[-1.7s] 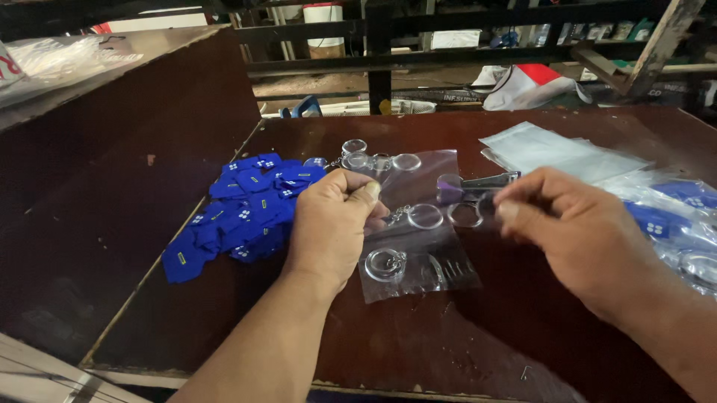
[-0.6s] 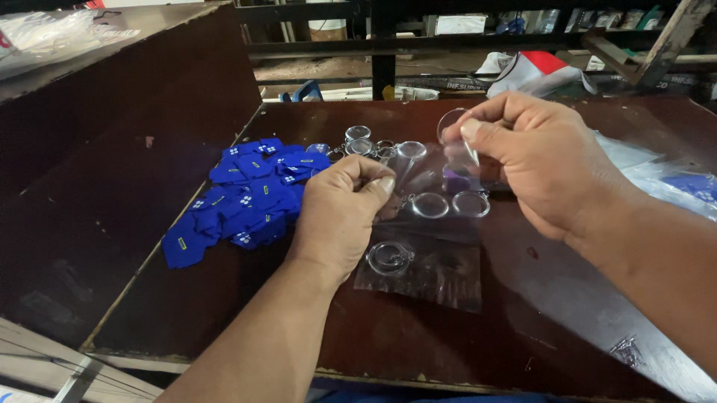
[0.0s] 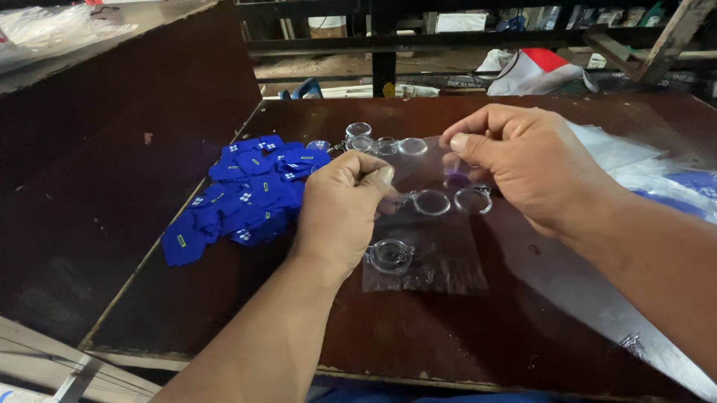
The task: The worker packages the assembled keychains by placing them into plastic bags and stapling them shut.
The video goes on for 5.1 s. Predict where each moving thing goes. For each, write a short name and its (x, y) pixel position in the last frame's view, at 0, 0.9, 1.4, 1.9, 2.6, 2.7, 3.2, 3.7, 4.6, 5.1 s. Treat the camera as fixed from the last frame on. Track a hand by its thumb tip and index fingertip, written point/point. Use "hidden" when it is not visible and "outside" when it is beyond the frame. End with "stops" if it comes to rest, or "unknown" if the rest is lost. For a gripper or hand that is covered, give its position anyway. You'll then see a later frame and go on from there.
clear round plastic disc: (457, 160) (454, 246) (480, 125) (441, 146) (455, 265) (455, 265) (455, 265) (478, 238) stops
left hand: (391, 173)/(393, 178) (382, 169)/(386, 173) (391, 170)/(393, 177) (395, 172)/(396, 178) (385, 170)/(392, 174) (385, 170)/(390, 174) (383, 168)/(389, 175) (381, 166)/(386, 173) (379, 168)/(386, 165) (386, 171)/(390, 174)
right hand: (453, 140)/(442, 144) (457, 256)/(458, 234) (483, 123)/(472, 120) (431, 137)/(427, 139) (494, 120)/(468, 115) (504, 140)/(485, 136) (458, 273)/(459, 246) (474, 242)/(464, 234) stops

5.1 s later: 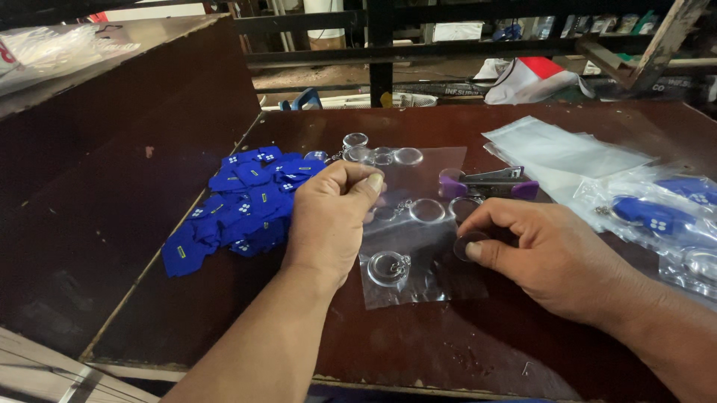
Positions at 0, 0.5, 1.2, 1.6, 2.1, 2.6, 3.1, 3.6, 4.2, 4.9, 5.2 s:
clear plastic bag containing a keychain: (419, 227) (415, 223) (426, 229) (430, 227) (430, 231) (430, 236) (430, 233) stops
clear round plastic disc: (472, 246) (471, 248) (469, 230) (463, 205) (465, 210) (458, 158) (451, 140) (446, 160) (453, 165) (467, 254) (467, 254)
left hand: (380, 182)/(384, 184) (374, 182)/(376, 178) (389, 195)/(392, 186) (386, 191)/(390, 182) (391, 191)/(394, 190) (394, 196)/(396, 193) (392, 186)/(393, 194) (391, 182)/(392, 193) stops
right hand: (469, 247)/(459, 242) (471, 249)/(461, 244) (468, 238)/(470, 246) (463, 208)/(460, 209) (460, 206)/(459, 210) (465, 160)/(458, 156) (455, 139)/(451, 140) (448, 144)/(442, 154) (450, 136)/(439, 139) (465, 268)/(448, 250) (465, 263)/(454, 242)

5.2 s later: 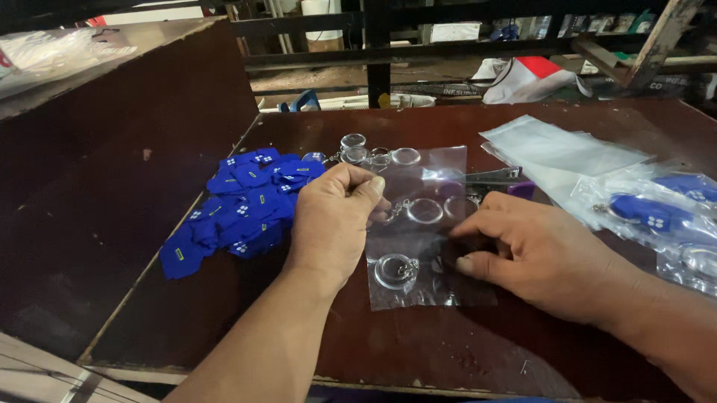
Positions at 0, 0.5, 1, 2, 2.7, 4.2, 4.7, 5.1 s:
clear round plastic disc: (464, 253) (469, 256) (477, 242) (483, 236) (482, 227) (437, 137) (441, 144) (443, 180)
right hand: (461, 262)/(451, 241) (465, 269)/(469, 250) (473, 240)/(458, 236) (482, 239)/(474, 236) (480, 220)/(478, 226) (452, 147)/(442, 149) (447, 145)/(447, 152) (440, 152)/(431, 148)

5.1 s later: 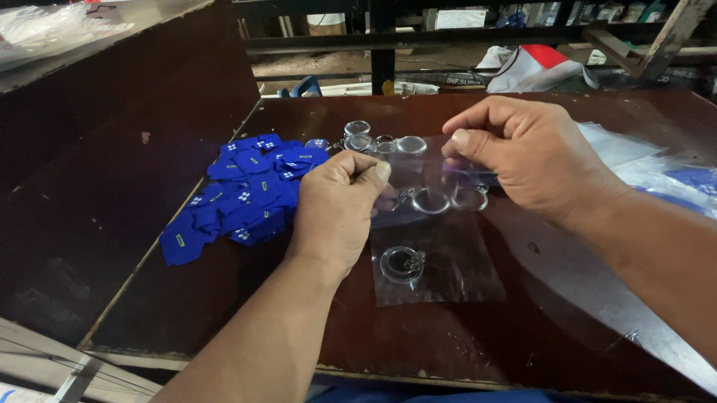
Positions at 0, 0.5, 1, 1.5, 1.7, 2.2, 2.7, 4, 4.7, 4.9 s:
clear round plastic disc: (453, 168) (461, 257) (461, 257) (468, 240) (473, 229) (474, 225) (486, 180) (453, 135) (445, 153) (445, 157)
right hand: (451, 139)/(441, 135) (485, 186)/(472, 188) (462, 259)/(453, 236) (467, 251)/(468, 227) (474, 236)/(463, 216) (473, 228)/(465, 226) (480, 190)/(478, 194) (454, 133)/(451, 128) (448, 138)/(440, 143) (449, 142)/(440, 144)

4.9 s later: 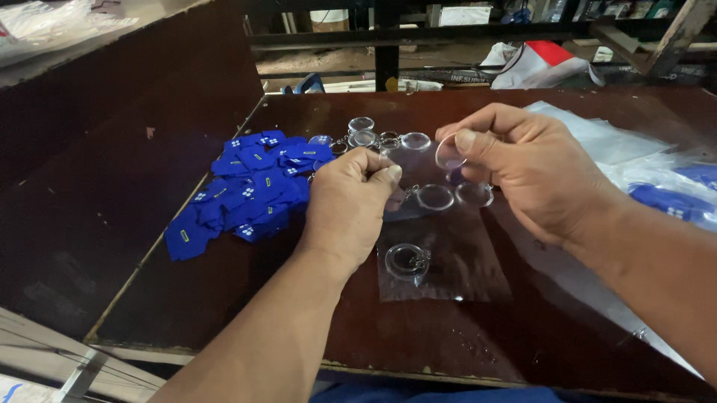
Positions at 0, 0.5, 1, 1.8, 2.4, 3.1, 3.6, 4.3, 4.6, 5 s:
clear round plastic disc: (451, 152) (453, 153) (451, 143) (444, 149) (514, 253) (514, 253) (514, 253) (522, 249) (528, 221) (474, 107)
right hand: (455, 138)/(446, 140) (454, 140)/(449, 142) (454, 127)/(445, 128) (449, 131)/(443, 131) (510, 185)/(493, 179) (493, 250)/(485, 238) (499, 266)/(487, 247) (507, 263)/(495, 244) (512, 230)/(504, 223) (485, 100)/(478, 95)

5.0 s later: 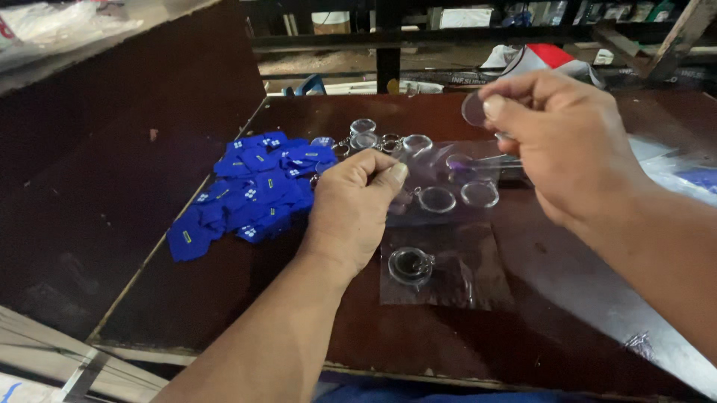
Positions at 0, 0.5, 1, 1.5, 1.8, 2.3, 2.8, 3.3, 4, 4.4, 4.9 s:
clear round plastic disc: (479, 109) (464, 142) (457, 153) (463, 162) (476, 136) (467, 139) (461, 144) (456, 145) (500, 281) (500, 281) (498, 266)
right hand: (489, 102)/(482, 97) (467, 127)/(461, 133) (448, 150)/(443, 145) (459, 152)/(447, 145) (477, 133)/(463, 115) (464, 133)/(462, 132) (461, 129)/(462, 132) (453, 131)/(455, 133) (502, 204)/(494, 207) (497, 278)/(480, 252) (488, 274)/(484, 250)

